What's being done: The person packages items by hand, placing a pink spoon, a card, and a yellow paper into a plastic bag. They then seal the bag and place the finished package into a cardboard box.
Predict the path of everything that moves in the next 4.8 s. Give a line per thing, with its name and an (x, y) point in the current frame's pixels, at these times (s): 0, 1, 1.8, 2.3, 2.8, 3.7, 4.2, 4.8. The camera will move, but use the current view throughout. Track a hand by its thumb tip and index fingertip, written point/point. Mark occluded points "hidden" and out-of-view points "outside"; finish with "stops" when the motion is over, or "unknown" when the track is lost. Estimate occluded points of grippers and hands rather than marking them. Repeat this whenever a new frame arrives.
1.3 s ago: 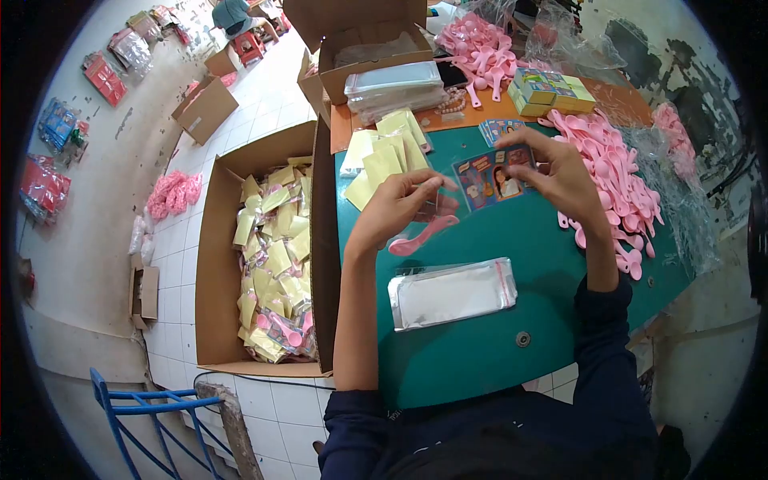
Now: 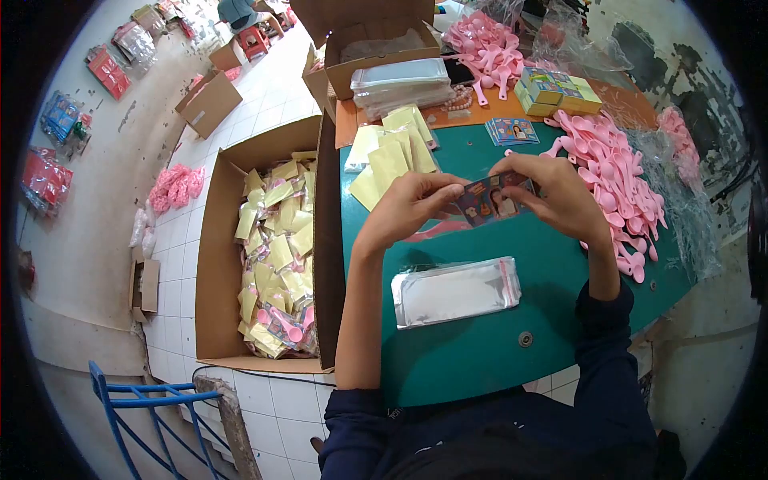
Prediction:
picture card with yellow back: (494, 198) (464, 200) (463, 197) (449, 236) (452, 237) (451, 239) (447, 252) (443, 250)
clear plastic bag: (442, 218) (459, 205) (474, 202) (454, 252) (457, 252) (456, 255) (449, 270) (447, 267)
pink plastic spoon: (434, 230) (445, 220) (464, 215) hidden hidden hidden (460, 286) (461, 283)
left hand: (459, 188)/(467, 182) (419, 193)/(418, 159) (397, 176)/(383, 148) (426, 311)/(417, 275) (439, 307)/(431, 276) (441, 294)/(435, 264) (441, 305)/(439, 276) (436, 308)/(446, 292)
right hand: (506, 193)/(501, 175) (484, 191)/(489, 192) (489, 203)/(492, 194) (470, 309)/(465, 296) (467, 318)/(466, 306) (467, 321)/(465, 308) (513, 327)/(512, 312) (473, 301)/(469, 282)

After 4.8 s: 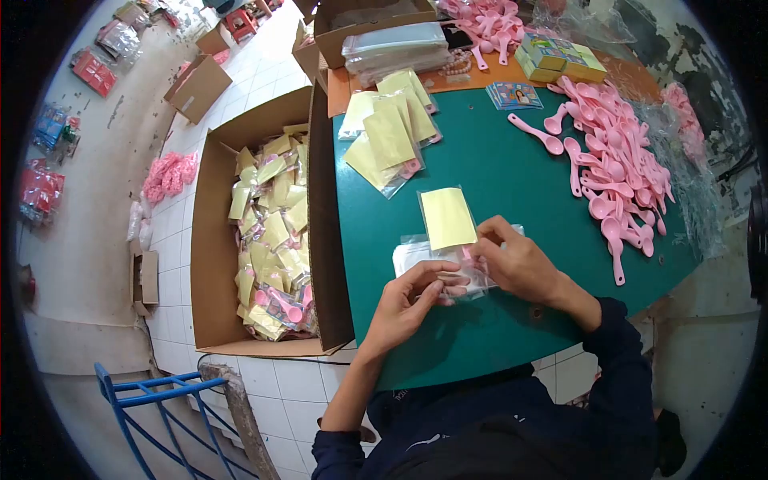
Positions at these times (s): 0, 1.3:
left hand: (443, 281)/(453, 263) (440, 262)/(427, 253)
right hand: (482, 272)/(477, 252) (482, 241)/(485, 242)

